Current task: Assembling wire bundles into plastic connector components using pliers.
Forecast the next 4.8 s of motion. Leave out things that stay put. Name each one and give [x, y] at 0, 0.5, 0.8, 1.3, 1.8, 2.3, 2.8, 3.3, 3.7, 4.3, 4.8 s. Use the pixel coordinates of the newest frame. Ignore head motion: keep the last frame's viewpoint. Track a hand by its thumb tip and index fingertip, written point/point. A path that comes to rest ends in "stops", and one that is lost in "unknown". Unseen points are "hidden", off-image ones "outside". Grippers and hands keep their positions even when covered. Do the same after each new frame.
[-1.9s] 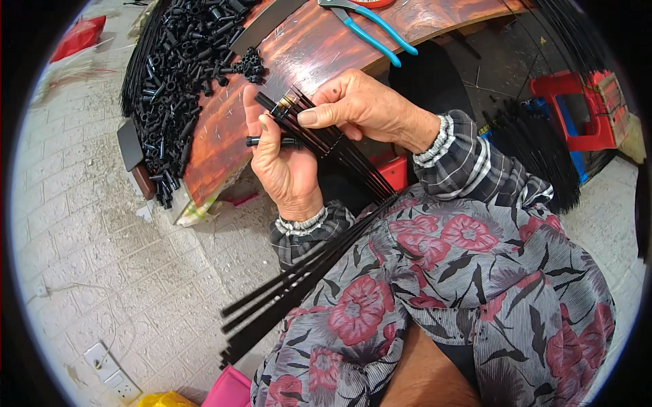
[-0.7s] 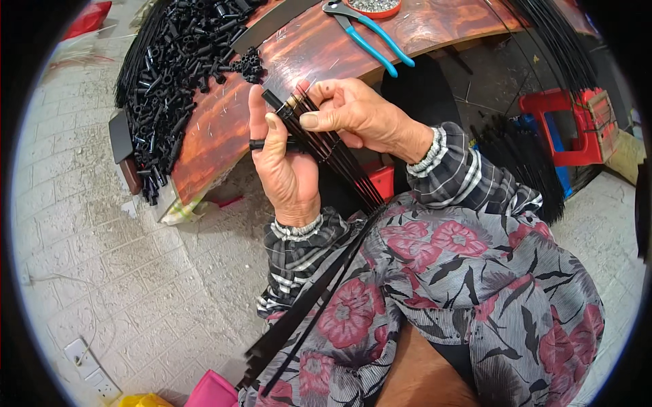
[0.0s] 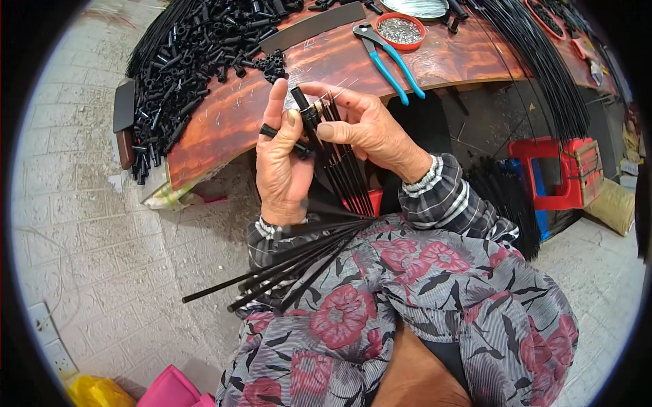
bundle of black wire ribs: [341, 170] [350, 169] [351, 164] [350, 165] [354, 165] [350, 169] [353, 163] [355, 163] [356, 160] stops
black plastic tubular connector: [286, 140] [291, 140] [271, 145] [283, 60] [302, 67] [303, 74] [303, 69] [312, 72] stops
left hand: [302, 123]/[291, 91] [321, 133]/[299, 91] [284, 130]/[286, 112] [285, 54]/[300, 42] [311, 69]/[320, 53] [308, 82]/[322, 56] [307, 83]/[322, 51] [319, 84]/[329, 53] [331, 113]/[328, 56] [331, 112]/[336, 64] [333, 109]/[337, 65]
right hand: [329, 137]/[315, 103] [336, 131]/[317, 113] [341, 124]/[324, 112] [338, 127]/[323, 120] [343, 123]/[332, 122] [342, 125]/[333, 127] [345, 123]/[335, 123] [347, 121]/[338, 125] [346, 116]/[338, 121] [345, 111]/[334, 112] [346, 109]/[337, 114]

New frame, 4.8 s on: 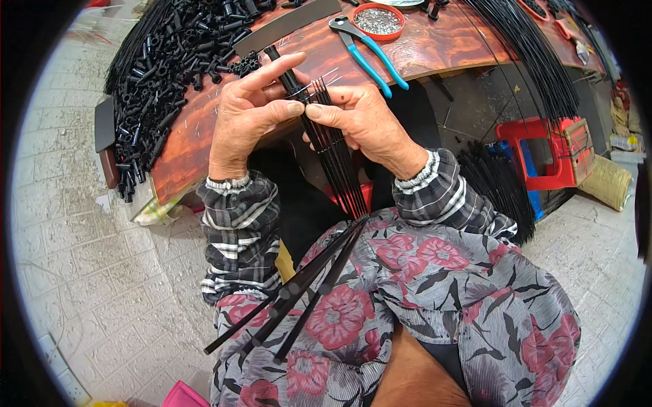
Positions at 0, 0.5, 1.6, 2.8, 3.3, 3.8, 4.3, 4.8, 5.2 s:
bundle of black wire ribs: [335, 160] [332, 158] [341, 151] [313, 158] [313, 153] [312, 153] [312, 151] [311, 153] [309, 157]
black plastic tubular connector: [285, 74] [280, 78] [282, 64] [254, 74] [249, 75] [248, 75] [251, 75] [249, 75] [243, 74]
left hand: [307, 113]/[306, 65] [300, 122]/[295, 71] [195, 283]/[208, 102] [270, 102]/[260, 92] [264, 104]/[257, 93] [261, 101]/[258, 95] [263, 101]/[257, 93] [260, 105]/[258, 95] [260, 99]/[256, 91]
right hand: [319, 111]/[311, 117] [315, 117]/[305, 118] [321, 110]/[304, 112] [298, 131]/[314, 136] [298, 121]/[316, 135] [290, 122]/[317, 135] [297, 125]/[318, 140] [294, 116]/[312, 132] [283, 121]/[295, 133]

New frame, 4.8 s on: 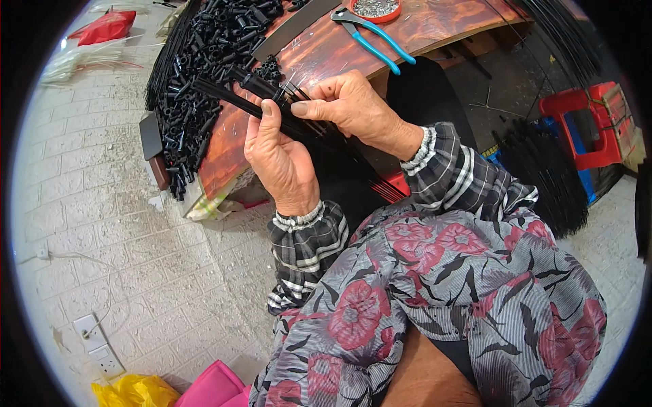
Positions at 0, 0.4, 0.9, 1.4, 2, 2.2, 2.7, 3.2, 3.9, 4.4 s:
bundle of black wire ribs: [326, 144] [325, 149] [319, 146] [315, 149] [307, 148] [310, 145] [312, 139] stops
black plastic tubular connector: [257, 84] [252, 85] [247, 80] [235, 92] [237, 96] [242, 89] [241, 85] [251, 79] [253, 76] [249, 82]
left hand: [272, 108]/[270, 100] [271, 103]/[267, 97] [258, 98]/[263, 93] [248, 105]/[258, 97] [246, 108]/[258, 101] [247, 105]/[259, 99] [245, 103]/[260, 92] [260, 93]/[270, 89] [260, 91]/[275, 89] [253, 96]/[270, 94]
right hand: [303, 113]/[324, 126] [296, 119]/[311, 128] [289, 116]/[301, 117] [277, 124]/[294, 127] [279, 122]/[291, 129] [282, 117]/[299, 126] [284, 108]/[300, 115] [289, 109]/[297, 114] [292, 104]/[301, 106] [286, 109]/[295, 113]

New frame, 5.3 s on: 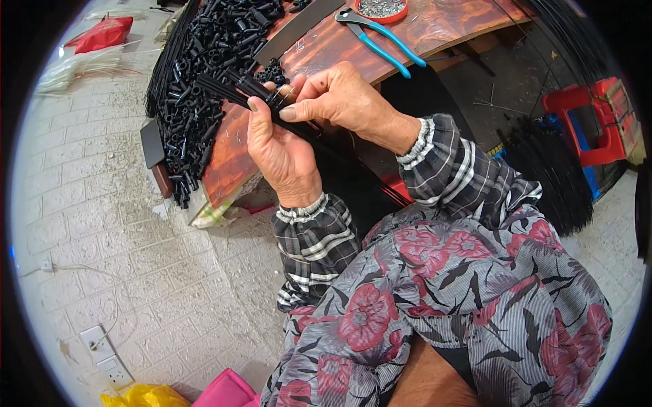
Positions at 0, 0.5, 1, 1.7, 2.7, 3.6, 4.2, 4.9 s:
bundle of black wire ribs: [328, 144] [327, 143] [327, 144] [321, 148] [324, 150] [328, 161] [327, 154] [324, 158]
black plastic tubular connector: [254, 89] [255, 89] [254, 96] [250, 107] [248, 107] [250, 121] [251, 116] [251, 123]
left hand: [259, 106]/[274, 93] [254, 108]/[269, 92] [253, 116]/[268, 93] [245, 130]/[269, 104] unknown
right hand: [294, 119]/[305, 119] [293, 121]/[315, 125] [293, 124]/[321, 123] [292, 139]/[295, 128] [294, 131]/[298, 133] [305, 150]/[304, 136] [305, 145]/[307, 127] [311, 157]/[308, 135]

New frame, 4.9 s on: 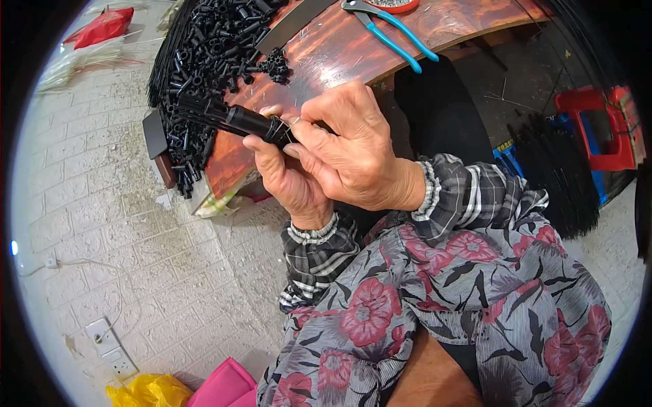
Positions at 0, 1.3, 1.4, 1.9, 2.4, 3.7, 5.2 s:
bundle of black wire ribs: [326, 158] [312, 189] [311, 190] [289, 186] [277, 207] [316, 163] [332, 148]
black plastic tubular connector: [249, 121] [232, 180] [231, 180] [229, 185] [226, 217] [242, 121] [253, 88]
left hand: [247, 153]/[275, 119] [228, 208]/[261, 125] [230, 209]/[263, 129] [237, 203]/[265, 138] [237, 213]/[264, 155] [238, 155]/[272, 115] [259, 115]/[288, 105]
right hand: [312, 156]/[309, 135] [308, 191]/[293, 171] [304, 191]/[292, 172] [298, 188]/[302, 179] [304, 203]/[293, 198] [297, 144]/[294, 136] [303, 121]/[318, 114]

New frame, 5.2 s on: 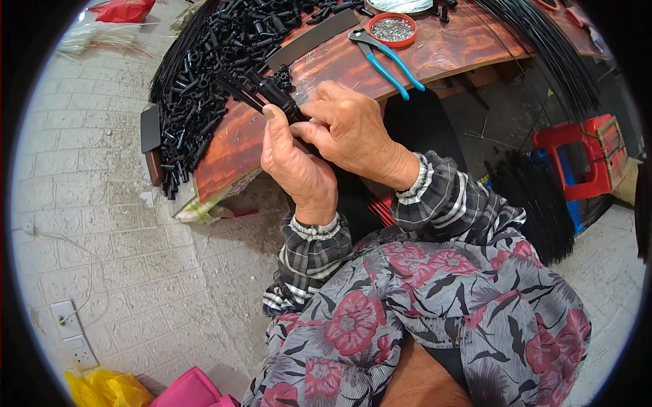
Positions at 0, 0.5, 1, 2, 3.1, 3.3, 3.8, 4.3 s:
bundle of black wire ribs: [331, 158] [330, 152] [328, 148] [333, 147] [334, 142] [335, 142] [330, 143] [329, 144]
black plastic tubular connector: [272, 94] [280, 88] [291, 85] [298, 84] [300, 79] [300, 81] [296, 84] [293, 85]
left hand: [274, 118]/[299, 114] [293, 128]/[289, 105] [321, 119]/[307, 106] [313, 124]/[304, 108] [318, 121]/[304, 103] [322, 121]/[307, 103] [313, 122]/[298, 100] [317, 120]/[310, 94]
right hand: [309, 131]/[323, 127] [318, 115]/[310, 120] [331, 112]/[321, 122] [330, 128]/[321, 119] [336, 126]/[324, 117] [335, 127]/[325, 118] [331, 129]/[318, 116] [328, 127]/[317, 116]

